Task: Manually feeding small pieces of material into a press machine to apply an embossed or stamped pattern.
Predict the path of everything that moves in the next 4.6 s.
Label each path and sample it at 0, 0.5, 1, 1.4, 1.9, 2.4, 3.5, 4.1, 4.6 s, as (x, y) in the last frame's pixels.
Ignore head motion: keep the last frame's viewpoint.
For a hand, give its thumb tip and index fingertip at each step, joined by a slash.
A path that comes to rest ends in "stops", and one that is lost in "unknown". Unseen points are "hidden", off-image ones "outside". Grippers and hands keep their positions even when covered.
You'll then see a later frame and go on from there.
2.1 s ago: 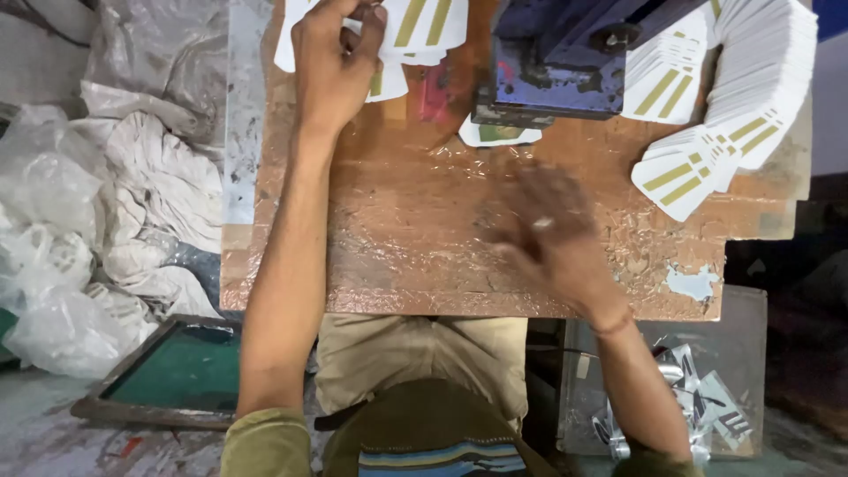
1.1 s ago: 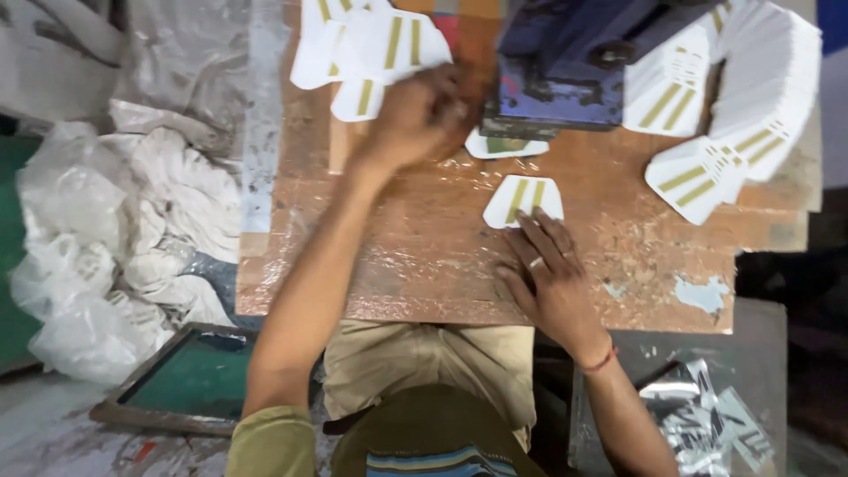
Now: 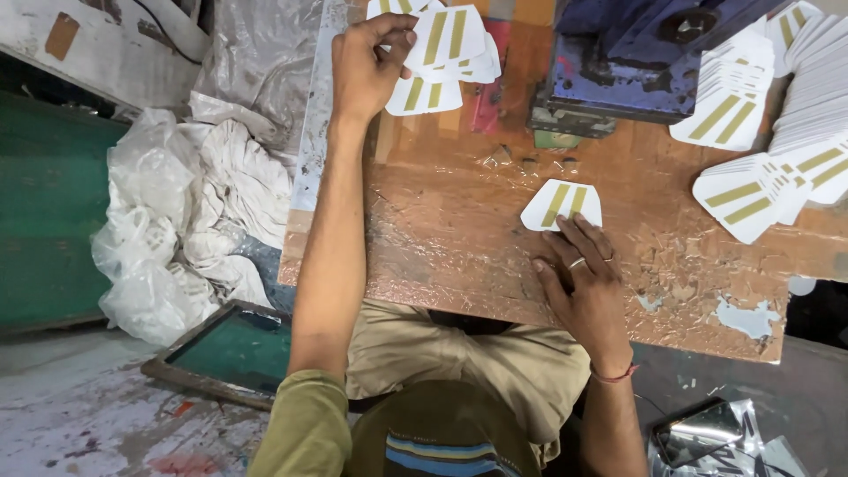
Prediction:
white piece with two gold stripes: (445, 37) (448, 39) (447, 40) (447, 43) (442, 49) (445, 61) stops
left hand: (409, 30)/(415, 20) (410, 32)/(418, 22) (406, 34)/(416, 18) (404, 38)/(417, 22) (402, 34)/(415, 20) outside outside outside (391, 57)/(420, 37)
right hand: (540, 263)/(549, 236) (540, 264)/(549, 237) (541, 264)/(550, 237) (541, 265)/(550, 238) (585, 273)/(587, 263) (658, 321)/(691, 318) (645, 326)/(680, 317) (684, 357)/(697, 354) (514, 303)/(537, 238)

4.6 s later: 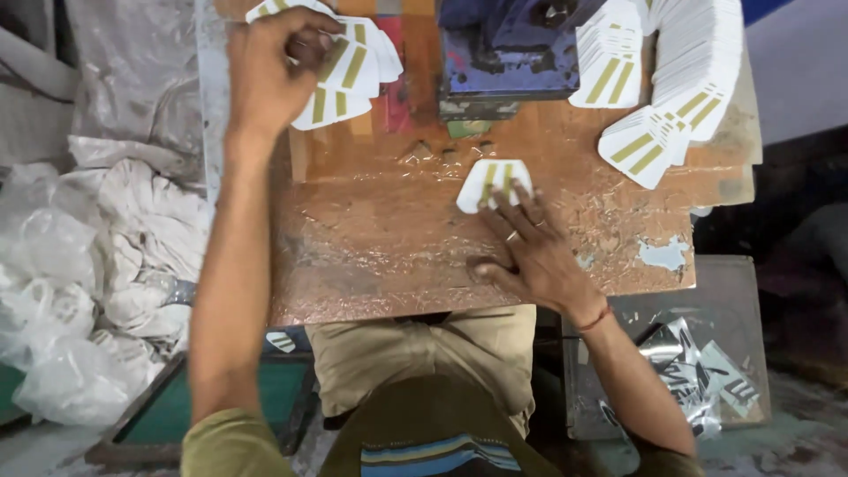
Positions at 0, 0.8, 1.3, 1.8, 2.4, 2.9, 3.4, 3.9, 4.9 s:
white piece with two gold stripes: (496, 186) (464, 131) (469, 132) (469, 132) (469, 132) (469, 132) (430, 69) (390, 40) hidden
white piece with two gold stripes: (637, 152) (637, 152) (637, 152) (631, 161) (562, 204) (510, 182) (503, 118) (466, 131) (466, 131)
white piece with two gold stripes: hidden hidden hidden hidden (642, 155) (642, 155) (642, 155) (642, 155) (490, 185)
left hand: (304, 48)/(330, 23) (370, 54)/(379, 42) (389, 76)/(385, 57) (372, 77)/(375, 54) (341, 37)/(354, 28) (422, 118)/(425, 69) (401, 80)/(408, 75) (352, 43)/(354, 45) (404, 105)/(403, 76)
right hand: (478, 270)/(485, 204) (435, 217)/(435, 157) (465, 244)/(468, 188) (617, 176)/(635, 147) (573, 225)/(572, 220) (498, 235)/(495, 207) (470, 205)/(479, 140) (460, 243)/(460, 181) (483, 244)/(485, 210)

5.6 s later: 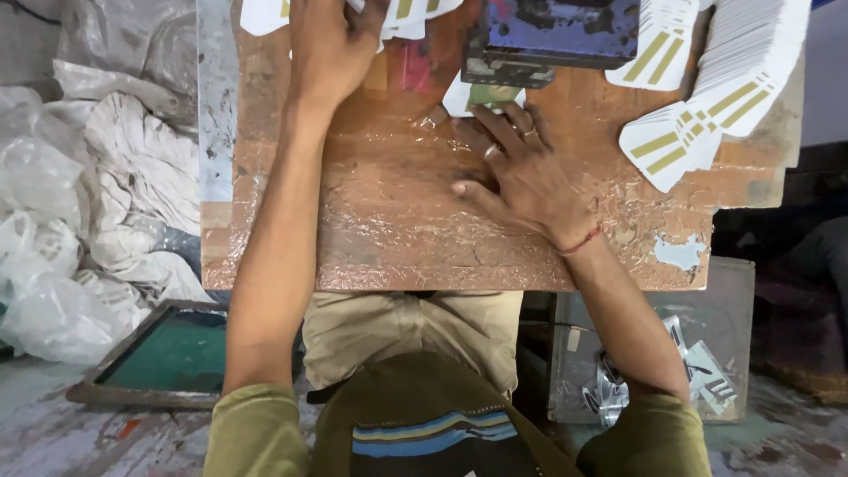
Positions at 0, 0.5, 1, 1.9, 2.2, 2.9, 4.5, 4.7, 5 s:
white piece with two gold stripes: (659, 151) (653, 145) (506, 164) (483, 92) (484, 99) (484, 99) hidden hidden hidden
white piece with two gold stripes: hidden hidden (658, 144) (658, 144) (658, 144) (497, 165) (488, 98) stops
white piece with two gold stripes: hidden hidden hidden hidden hidden (663, 142) (619, 153) (502, 166) (514, 158)
left hand: outside outside/(368, 8) (371, 4)/(360, 6) outside/(350, 7) outside/(353, 14) unknown
right hand: (454, 188)/(460, 124) (633, 164)/(657, 141) (495, 210)/(501, 180) (447, 197)/(454, 126) (555, 186)/(580, 145) (493, 217)/(502, 180) (630, 175)/(628, 166) (498, 214)/(509, 180) (476, 262)/(494, 193)

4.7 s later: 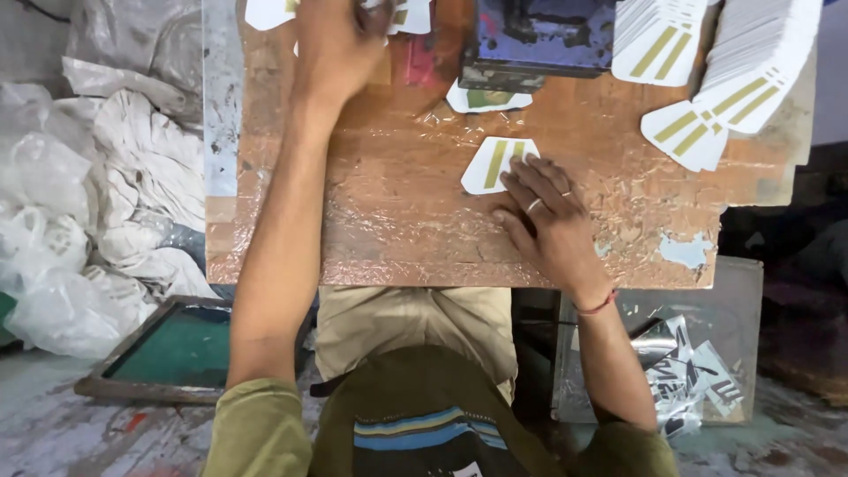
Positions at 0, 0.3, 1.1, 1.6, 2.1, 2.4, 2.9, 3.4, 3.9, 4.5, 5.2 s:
white piece with two gold stripes: (488, 95) (486, 92) (405, 4) outside outside outside outside outside outside outside outside
white piece with two gold stripes: (502, 166) (514, 158) (482, 94) stops
left hand: (383, 3)/outside (452, 82)/(454, 71) outside/(356, 12) outside outside outside outside outside outside outside (411, 122)/(404, 104)
right hand: (498, 214)/(509, 180) (476, 262)/(494, 193) (448, 188)/(456, 127) (497, 240)/(506, 233) (511, 235)/(520, 226) (512, 237)/(525, 231) (515, 233)/(524, 226) (516, 234)/(526, 231) (517, 230)/(525, 223) (517, 229)/(525, 222) (453, 180)/(477, 108)

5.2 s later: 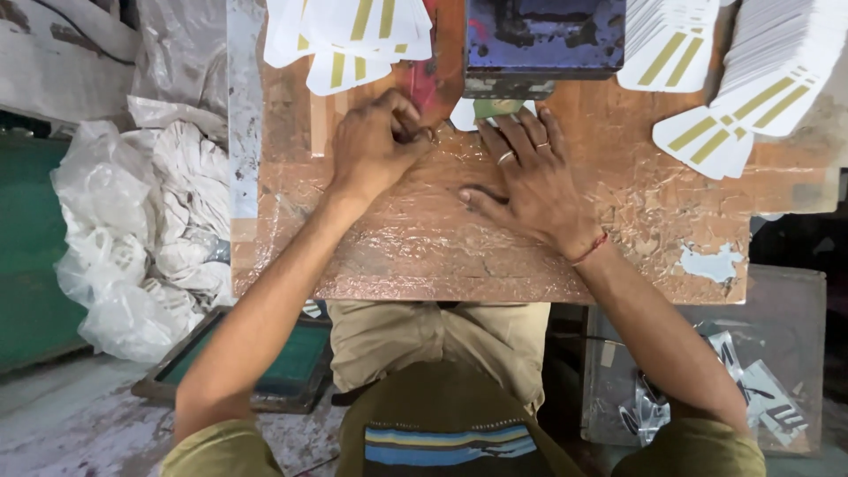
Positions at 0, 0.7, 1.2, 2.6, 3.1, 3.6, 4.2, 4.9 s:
white piece with two gold stripes: (698, 139) (698, 139) (698, 139) (698, 139) (698, 139) (698, 139) (687, 153) (523, 171)
left hand: (421, 138)/(413, 121) (424, 137)/(427, 122) (425, 134)/(418, 107) (428, 131)/(429, 119) (455, 163)/(435, 140) (453, 200)/(444, 166) (383, 98)/(393, 71) (410, 56)/(414, 36)
right hand: (460, 195)/(484, 122) (463, 184)/(482, 121) (463, 184)/(480, 118) (465, 184)/(483, 122) (462, 192)/(476, 126) (467, 184)/(473, 127) (648, 181)/(690, 138) (510, 218)/(515, 193)

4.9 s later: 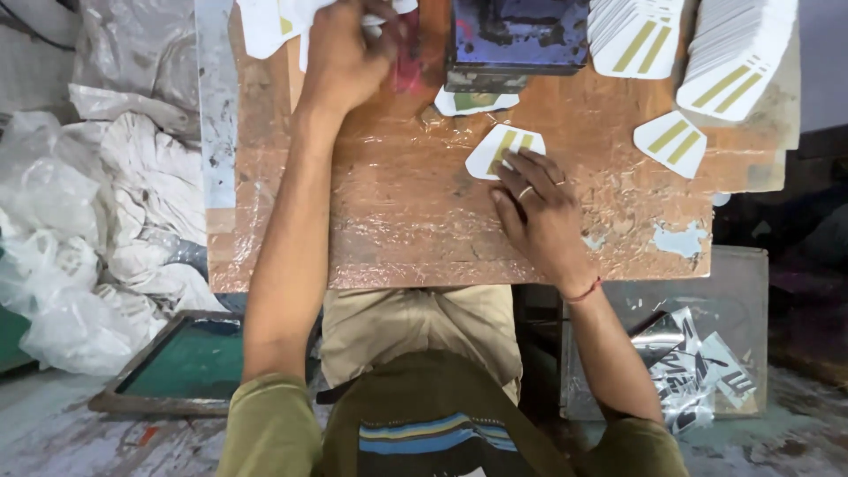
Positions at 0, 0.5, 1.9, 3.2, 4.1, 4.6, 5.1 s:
white piece with two gold stripes: (506, 152) (547, 99) (473, 100) hidden outside outside (366, 5)
white piece with two gold stripes: (672, 142) (672, 142) (498, 157) (470, 80) (471, 96) stops
fanned stack of white gold-striped pieces: (636, 36) (636, 36) (636, 36) (636, 36) (636, 36) (642, 25) (623, 79)
left hand: (393, 34)/(397, 13) (434, 72)/(444, 63) (368, 18)/(368, 12) unknown
right hand: (495, 199)/(500, 174) (487, 194)/(513, 124) (481, 212)/(487, 179) (443, 227)/(450, 152) (431, 201)/(442, 130) (607, 58)/(655, 18) (607, 167)/(616, 128)

